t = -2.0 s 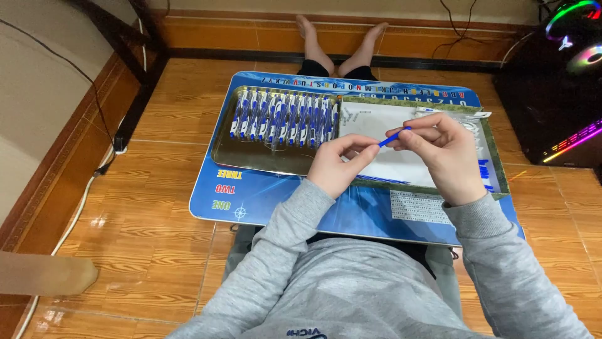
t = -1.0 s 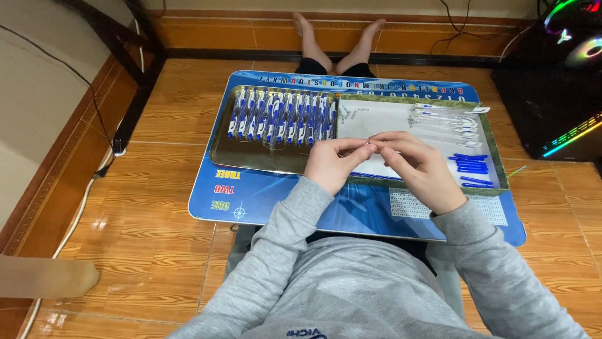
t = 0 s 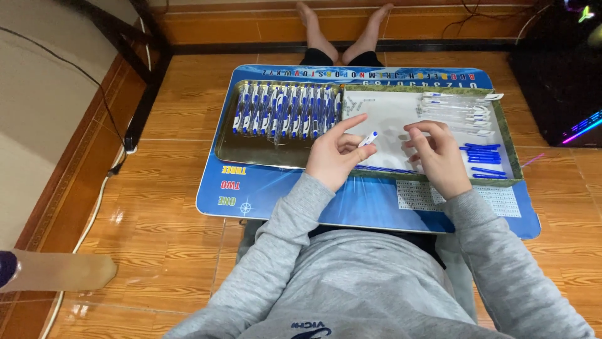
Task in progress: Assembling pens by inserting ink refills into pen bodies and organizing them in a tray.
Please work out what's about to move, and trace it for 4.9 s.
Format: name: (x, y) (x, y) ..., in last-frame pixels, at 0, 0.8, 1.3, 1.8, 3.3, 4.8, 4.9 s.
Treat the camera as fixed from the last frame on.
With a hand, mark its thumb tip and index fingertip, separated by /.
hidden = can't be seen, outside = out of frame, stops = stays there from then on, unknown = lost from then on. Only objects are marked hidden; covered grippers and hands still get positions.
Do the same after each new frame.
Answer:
clear and white pen body: (362, 144) (232, 105) (237, 107) hidden (226, 110) stops
clear and white pen body: hidden hidden hidden (454, 131) (346, 100) (346, 134) (346, 135)
left hand: (375, 150)/(364, 117) (237, 100)/(236, 93) (240, 100)/(242, 96) (242, 100)/(244, 90) (345, 116)/(336, 110) (351, 124)/(352, 120) (353, 124)/(355, 120)
right hand: (414, 129)/(406, 128) (413, 136)/(404, 131) (434, 130)/(427, 124) (444, 141)/(448, 125) (362, 124)/(362, 109) (363, 110)/(362, 105) (363, 112)/(360, 106)

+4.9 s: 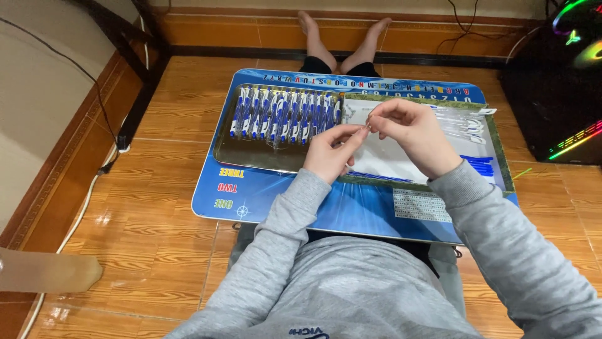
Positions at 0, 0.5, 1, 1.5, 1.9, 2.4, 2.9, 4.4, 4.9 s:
clear and white pen body: (354, 143) (343, 149) (341, 147) (338, 145) (347, 147) (350, 148) (375, 165) (347, 145) (352, 146)
blue ink refill: hidden hidden (377, 177) (373, 136) (376, 144) (387, 131) (413, 122) hidden hidden
left hand: (362, 133)/(362, 129) (357, 130)/(358, 126) (358, 132)/(359, 127) (353, 137)/(350, 138) (363, 144)/(363, 139) (365, 148)/(365, 141) (397, 163)/(395, 158) (366, 143)/(367, 138) (375, 141)/(371, 134)
right hand: (372, 122)/(370, 116) (364, 154)/(364, 148) (368, 178)/(368, 178) (376, 136)/(370, 129) (378, 147)/(370, 143) (383, 123)/(375, 127) (440, 76)/(431, 78) (450, 189)/(455, 192) (411, 180)/(412, 183)

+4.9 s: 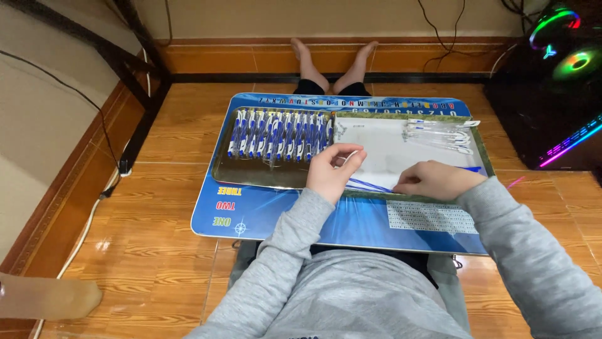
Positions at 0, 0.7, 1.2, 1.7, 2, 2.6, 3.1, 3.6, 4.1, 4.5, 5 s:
clear and white pen body: (342, 160) (341, 159) (339, 160) (342, 165) (348, 167) (354, 171) (360, 172) (358, 169) (359, 170) (362, 172) (364, 169)
blue pen plunger: hidden hidden (451, 168) (450, 169) (435, 163) (390, 153) (389, 160) (385, 157) (380, 158) stops
left hand: (363, 154)/(360, 148) (361, 159)/(360, 153) (363, 159)/(362, 153) (366, 162)/(368, 158) (372, 165)/(371, 161) (379, 164)/(378, 156) (380, 169)/(380, 162) (377, 167)/(377, 161) (377, 165)/(378, 160) (377, 166)/(377, 164) (371, 168)/(376, 147)
right hand: (401, 191)/(403, 194) (447, 193)/(448, 187) (458, 194)/(456, 191) (455, 194)/(454, 195) (433, 159)/(431, 154) (407, 140)/(409, 133) (399, 149)/(404, 142) (398, 148)/(399, 139) (384, 161)/(385, 156) (386, 166)/(379, 169) (399, 165)/(390, 164)

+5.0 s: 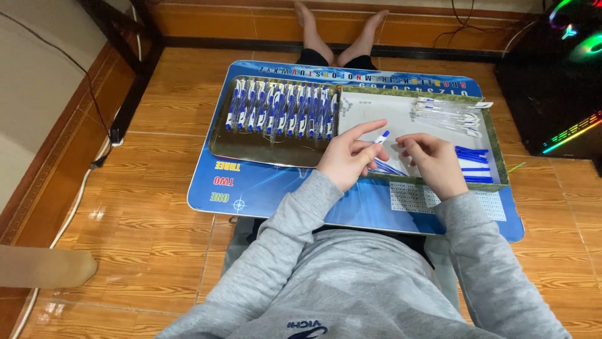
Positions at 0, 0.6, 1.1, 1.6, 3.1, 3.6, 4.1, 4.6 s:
clear and white pen body: (374, 146) (377, 141) (379, 137) (256, 106) (225, 107) stops
clear and white pen body: hidden (458, 127) (458, 127) (458, 127) (448, 126) (451, 123) (362, 111) (358, 122)
left hand: (378, 146)/(385, 123) (385, 145)/(375, 117) (380, 147)/(377, 136) (261, 110)/(255, 101) (355, 156)/(364, 150) (351, 146)/(360, 139) (358, 130)/(357, 113) (353, 132)/(356, 115)
right hand: (407, 143)/(397, 142) (405, 145)/(399, 146) (408, 144)/(401, 147) (409, 144)/(401, 146) (441, 134)/(445, 123) (447, 129)/(451, 118) (375, 110)/(369, 97) (352, 124)/(344, 106)

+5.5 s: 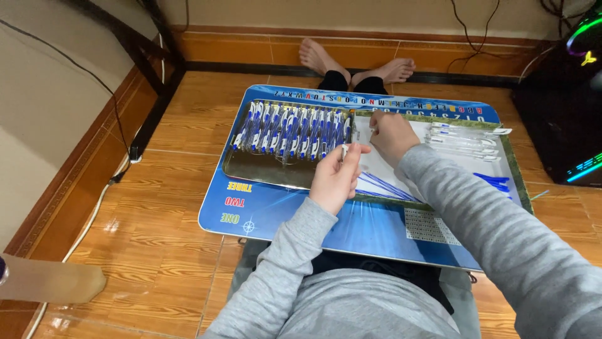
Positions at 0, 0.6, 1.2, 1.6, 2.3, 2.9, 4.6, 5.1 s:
clear and white pen body: (345, 153) (362, 164) (364, 166) (363, 169) (362, 169) (359, 167) (361, 137) (361, 137)
small metal spring: (373, 130) (372, 142) (372, 146) hidden hidden hidden hidden hidden
blue ink refill: hidden hidden hidden (394, 189) (390, 191) (389, 174) hidden hidden
left hand: (354, 144)/(368, 150) (364, 154)/(373, 153) (368, 152)/(375, 152) (372, 154)/(377, 151) (379, 161)/(381, 156) (374, 160)/(378, 155) (372, 137)/(369, 133) (375, 135)/(372, 131)
right hand: (376, 134)/(373, 129) (375, 137)/(371, 131) (378, 138)/(369, 141) (373, 191)/(379, 181) (375, 191)/(381, 187) (387, 180)/(387, 180) (535, 52)/(527, 46) unknown

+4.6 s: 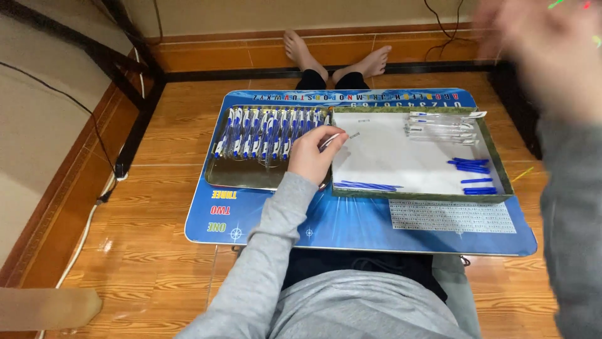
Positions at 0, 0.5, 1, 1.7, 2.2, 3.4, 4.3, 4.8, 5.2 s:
clear and white pen body: (331, 140) (333, 140) (334, 141) (335, 148) (342, 153) (366, 167) (376, 168) (332, 140) (249, 122)
blue pen plunger: (477, 181) (477, 181) (477, 181) (465, 188) (435, 168) (388, 157) (380, 162) hidden hidden
left hand: (344, 139)/(342, 135) (347, 137)/(345, 133) (348, 139)/(345, 134) (350, 148)/(346, 145) (361, 153)/(358, 148) (381, 169)/(386, 162) (386, 172)/(386, 164) (338, 143)/(342, 126) (258, 124)/(251, 115)

